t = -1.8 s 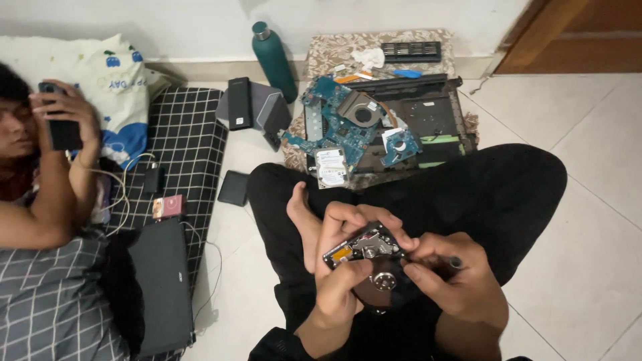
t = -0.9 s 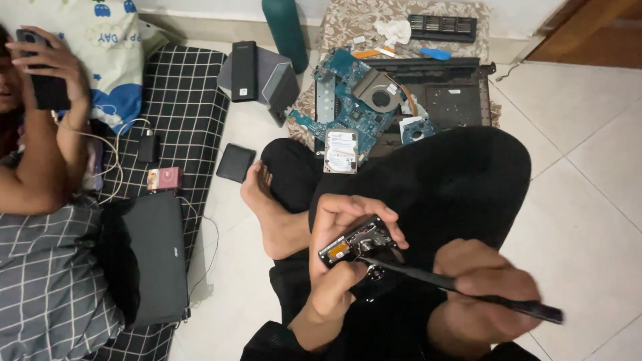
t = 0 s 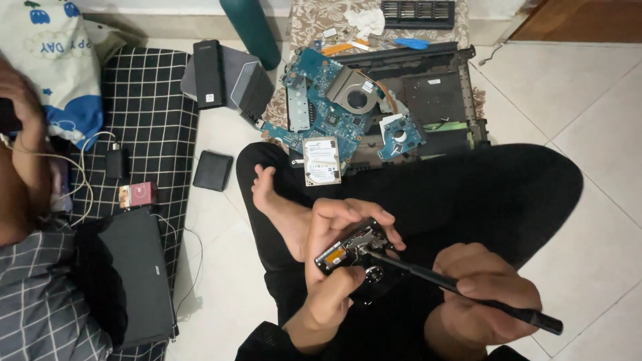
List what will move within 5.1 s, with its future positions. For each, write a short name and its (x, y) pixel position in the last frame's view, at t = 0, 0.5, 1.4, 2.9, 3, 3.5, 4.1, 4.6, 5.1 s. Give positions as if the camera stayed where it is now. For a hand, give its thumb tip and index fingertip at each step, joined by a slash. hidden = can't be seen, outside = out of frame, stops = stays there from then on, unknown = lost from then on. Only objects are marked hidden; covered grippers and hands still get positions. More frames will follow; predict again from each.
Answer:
opened hard drive with exposed platter: (364, 263) (356, 253) (364, 222) (358, 225) (358, 226) (360, 226) (365, 225) (360, 224) (365, 214)
black precision screwdriver: (459, 288) (417, 295) (394, 261) (408, 259) (409, 259) (412, 261) (451, 256) (454, 219) (432, 152)
left hand: (356, 280)/(356, 211) (359, 262)/(359, 209) (354, 241)/(365, 187) (346, 244)/(359, 189) (346, 244)/(359, 190) (348, 242)/(361, 191) (353, 237)/(358, 186) (350, 227)/(353, 177) (358, 211)/(347, 159)
right hand: (484, 304)/(463, 286) (425, 323)/(413, 308) (399, 295)/(398, 288) (415, 295)/(427, 275) (416, 295)/(427, 273) (417, 296)/(428, 273) (433, 255)/(418, 246) (406, 228)/(405, 202) (429, 158)/(445, 141)

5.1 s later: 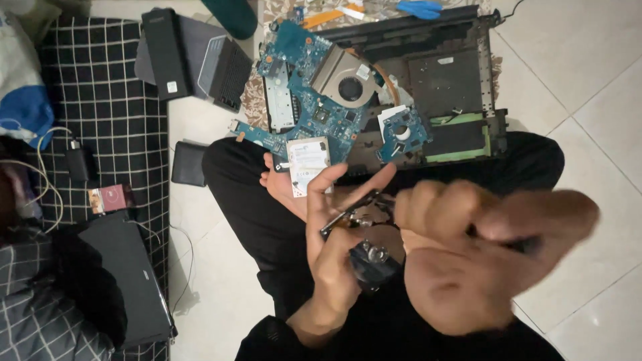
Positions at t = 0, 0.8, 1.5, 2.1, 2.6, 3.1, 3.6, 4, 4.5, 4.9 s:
opened hard drive with exposed platter: (367, 241) (381, 260) (353, 259) (344, 264) (344, 266) (344, 265) (348, 261) (353, 256) (368, 236) (394, 209)
black precision screwdriver: (471, 231) (453, 189) (409, 244) (379, 210) (443, 181) (512, 158) (405, 180) (383, 170) (416, 189) (424, 152)
left hand: (358, 238)/(344, 168) (359, 245)/(368, 163) (330, 245)/(346, 167) (318, 261)/(329, 174) (320, 258)/(336, 174) (320, 257)/(339, 171) (326, 254)/(338, 170) (329, 247)/(340, 167) (335, 201)/(370, 147) (350, 170)/(377, 135)
right hand: (466, 239)/(492, 219) (471, 184)/(440, 174) (443, 260)/(420, 285) (406, 218)/(353, 188) (400, 207)/(398, 206) (443, 218)/(407, 190) (385, 175)/(380, 184) (383, 159)/(349, 175) (401, 211)/(396, 189) (434, 153)/(418, 136)

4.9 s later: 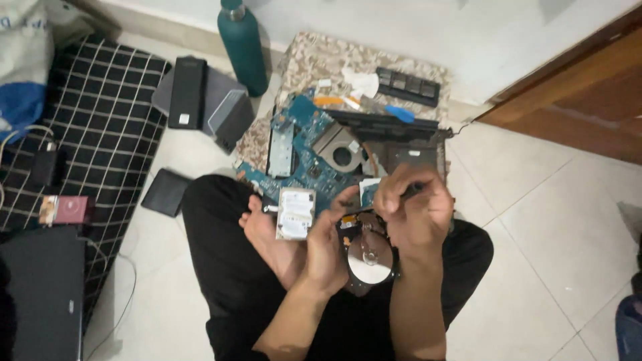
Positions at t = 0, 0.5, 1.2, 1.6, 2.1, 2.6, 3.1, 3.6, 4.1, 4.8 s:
opened hard drive with exposed platter: (367, 248) (368, 258) (375, 261) (373, 258) (367, 259) (367, 263) (370, 269) (371, 262) (369, 253) (368, 247)
black precision screwdriver: (409, 191) (463, 221) (480, 243) (464, 241) (479, 255) (464, 280) (451, 303) (443, 287) (433, 262) (427, 254)
left hand: (338, 210)/(358, 189) (332, 207)/(377, 194) (344, 224)/(384, 209) (345, 223)/(383, 208) (338, 222)/(375, 207) (334, 223)/(378, 215) (334, 237)/(379, 222) (341, 238)/(380, 221) (351, 238)/(379, 213) (344, 236)/(373, 209)
right hand: (417, 191)/(405, 181) (456, 216)/(457, 218) (486, 254)/(529, 221) (523, 277)/(498, 235) (532, 286)/(540, 258) (566, 339)/(605, 335) (397, 278)/(412, 260) (393, 265)/(407, 250) (396, 253)/(400, 243) (399, 247)/(399, 238)

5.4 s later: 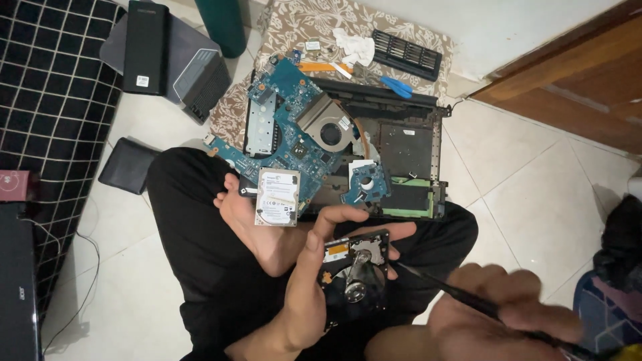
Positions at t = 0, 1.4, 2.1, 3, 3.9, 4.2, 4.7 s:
opened hard drive with exposed platter: (356, 278) (361, 282) (356, 274) (361, 276) (357, 268) (356, 261) (309, 209)
black precision screwdriver: (487, 309) (482, 302) (486, 234) (529, 241) (418, 259) (410, 244) (429, 144)
left hand: (316, 230)/(363, 216) (323, 236)/(369, 221) (366, 251)/(375, 226) (373, 259)/(382, 235) (362, 274)/(373, 213) (360, 265)/(362, 204) (306, 192)/(303, 159)
right hand: (556, 348)/(520, 314) (532, 345)/(488, 297) (453, 238)/(455, 227) (514, 240)/(495, 237) (382, 254)/(386, 244) (391, 240)/(395, 231) (421, 149)/(421, 155)

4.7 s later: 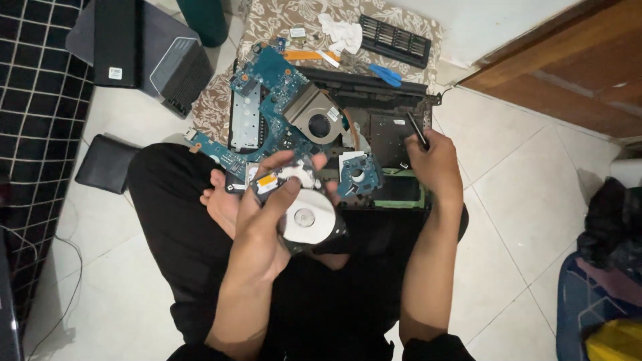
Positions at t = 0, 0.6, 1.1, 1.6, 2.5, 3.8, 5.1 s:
opened hard drive with exposed platter: (299, 207) (309, 233) (326, 253) (347, 270) (334, 267) (347, 260) (347, 260)
black precision screwdriver: (420, 135) (429, 145) (423, 246) (428, 272) (397, 257) (404, 269) (403, 267)
left hand: (295, 189)/(291, 155) (311, 233)/(311, 180) (327, 266)/(327, 199) (341, 283)/(345, 215) (327, 266)/(327, 198) (338, 258)/(334, 232) (340, 269)/(337, 233)
right hand: (412, 141)/(412, 146) (414, 146)/(414, 152) (401, 236)/(394, 234) (391, 266)/(401, 249) (371, 270)/(369, 271) (377, 275)/(373, 275) (377, 273)/(372, 273)

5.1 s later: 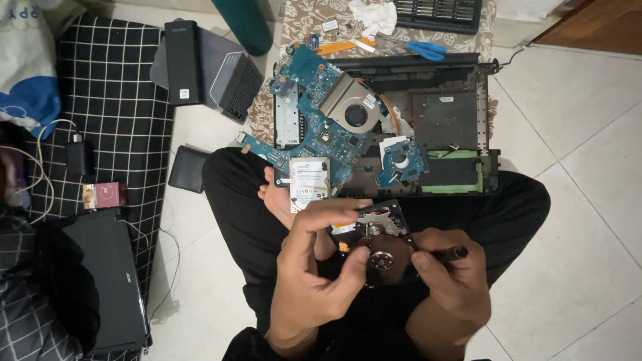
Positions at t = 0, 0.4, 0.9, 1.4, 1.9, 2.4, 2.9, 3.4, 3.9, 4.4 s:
left hand: (363, 255)/(353, 219) (350, 249)/(350, 218) (362, 250)/(357, 217) (369, 258)/(362, 219) (346, 272)/(360, 218) (361, 265)/(361, 221) (351, 269)/(360, 223) (346, 269)/(359, 224) (348, 269)/(360, 225) (354, 266)/(361, 226)

